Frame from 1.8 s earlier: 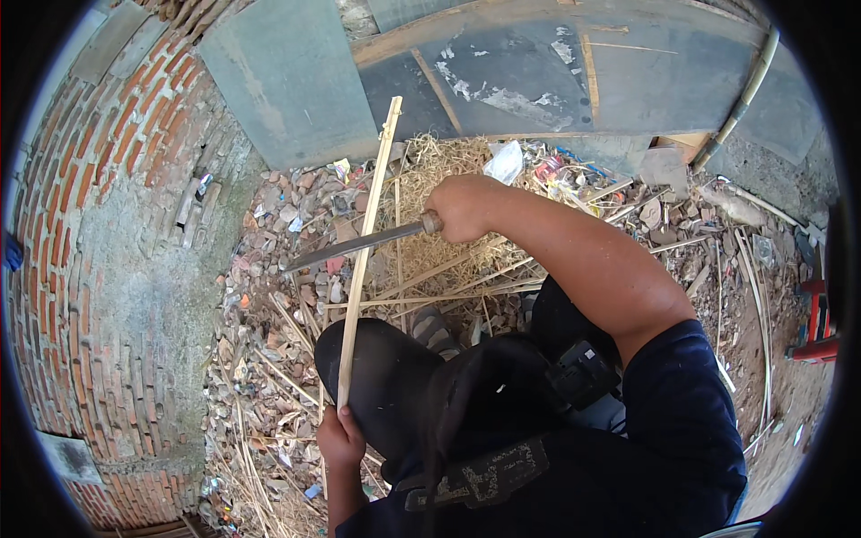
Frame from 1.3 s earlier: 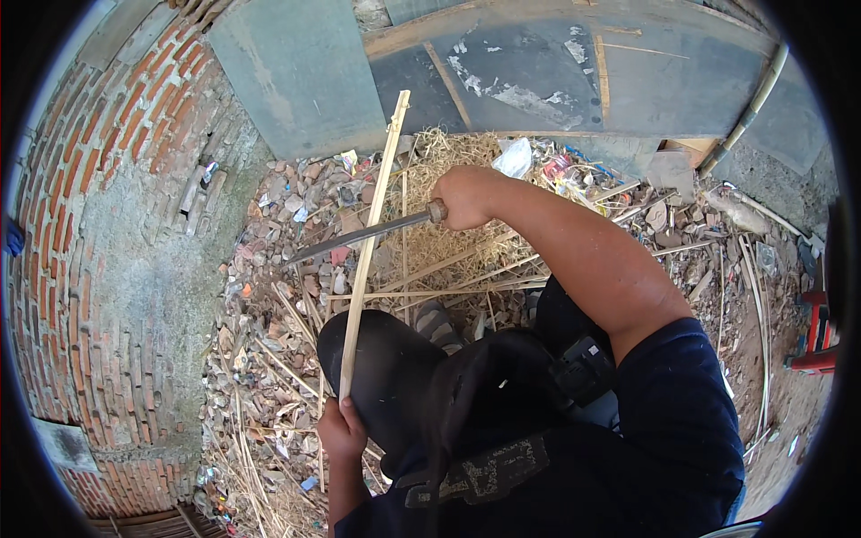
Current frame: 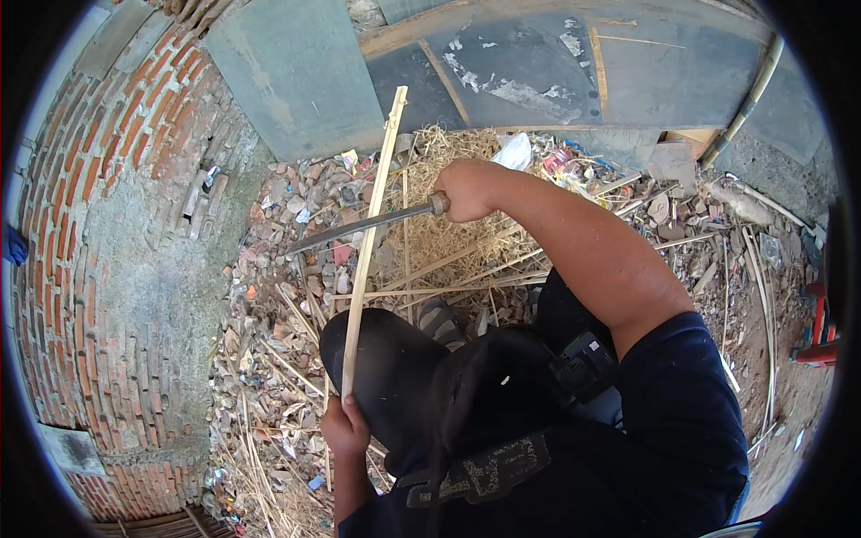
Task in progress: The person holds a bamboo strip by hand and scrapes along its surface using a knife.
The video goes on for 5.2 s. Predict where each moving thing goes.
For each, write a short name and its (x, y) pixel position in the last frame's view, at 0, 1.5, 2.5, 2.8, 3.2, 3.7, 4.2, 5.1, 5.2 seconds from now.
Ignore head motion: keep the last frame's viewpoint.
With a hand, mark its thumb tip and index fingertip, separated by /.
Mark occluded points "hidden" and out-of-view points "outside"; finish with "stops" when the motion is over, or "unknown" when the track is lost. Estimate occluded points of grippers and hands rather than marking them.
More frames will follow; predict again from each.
long pale bamboo strip: (361, 277) (357, 271) (360, 278) (362, 278) (381, 289) (380, 289) (381, 290) (387, 287) (386, 279)
long knife with wooden handle: (378, 221) (374, 219) (379, 185) (379, 203) (390, 228) (390, 220) (389, 223) (424, 146) (415, 142)
left hand: (346, 395)/(348, 409) (346, 396)/(347, 410) (346, 396)/(347, 409) (344, 396)/(343, 409) (349, 411)/(345, 424) (356, 413)/(352, 425) (355, 411)/(351, 423) (349, 404)/(346, 415) (350, 404)/(346, 415)
right hand: (457, 213)/(455, 206) (453, 215)/(453, 207) (456, 192)/(454, 188) (448, 200)/(459, 199) (466, 208)/(463, 203) (469, 197)/(465, 195) (459, 193)/(463, 194) (483, 158)/(487, 156) (476, 162)/(477, 161)

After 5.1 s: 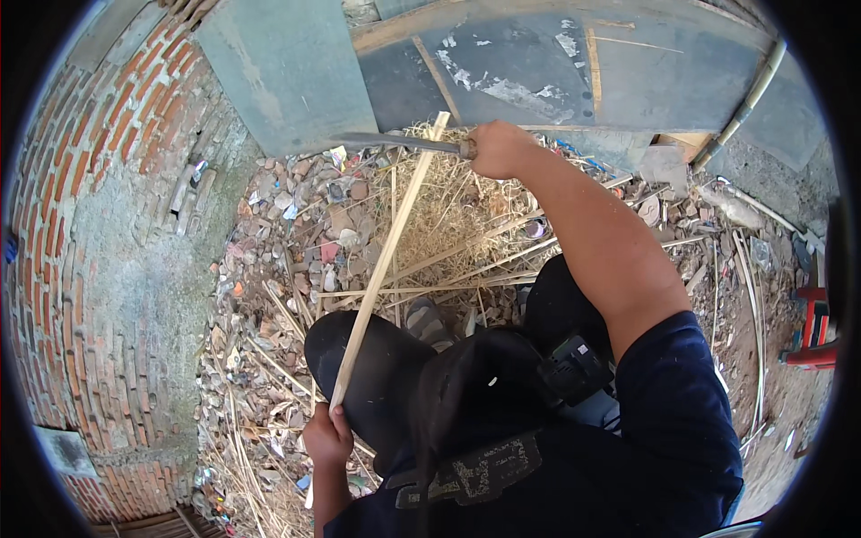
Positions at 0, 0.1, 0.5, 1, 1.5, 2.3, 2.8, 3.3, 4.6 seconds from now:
long pale bamboo strip: (374, 285) (373, 277) (382, 285) (373, 271) (364, 266) (365, 264) (363, 285) (355, 286) (373, 271)
long knife with wooden handle: (414, 143) (405, 139) (438, 137) (401, 160) (393, 192) (401, 130) (404, 128) (378, 198) (424, 82)
right hand: (474, 156)/(478, 154) (467, 160)/(468, 159) (496, 152)/(494, 145) (481, 161)/(477, 159) (472, 175)/(464, 168) (485, 150)/(480, 142) (483, 150)/(478, 141) (460, 175)/(455, 168) (486, 116)/(487, 91)

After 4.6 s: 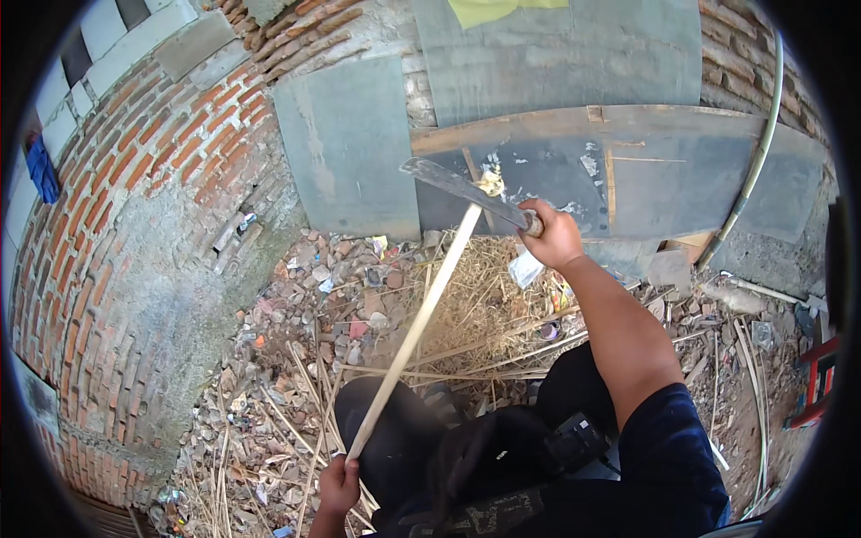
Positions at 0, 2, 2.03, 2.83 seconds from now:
long pale bamboo strip: (408, 348) (410, 367) stops
long knife with wooden handle: (476, 196) (460, 237) (459, 240) (448, 268)
left hand: (356, 459)/(353, 469) (364, 477)/(362, 491) stops
right hand: (522, 230)/(524, 209) (520, 257)/(518, 248) (522, 255)/(519, 246) (516, 272)/(509, 268)

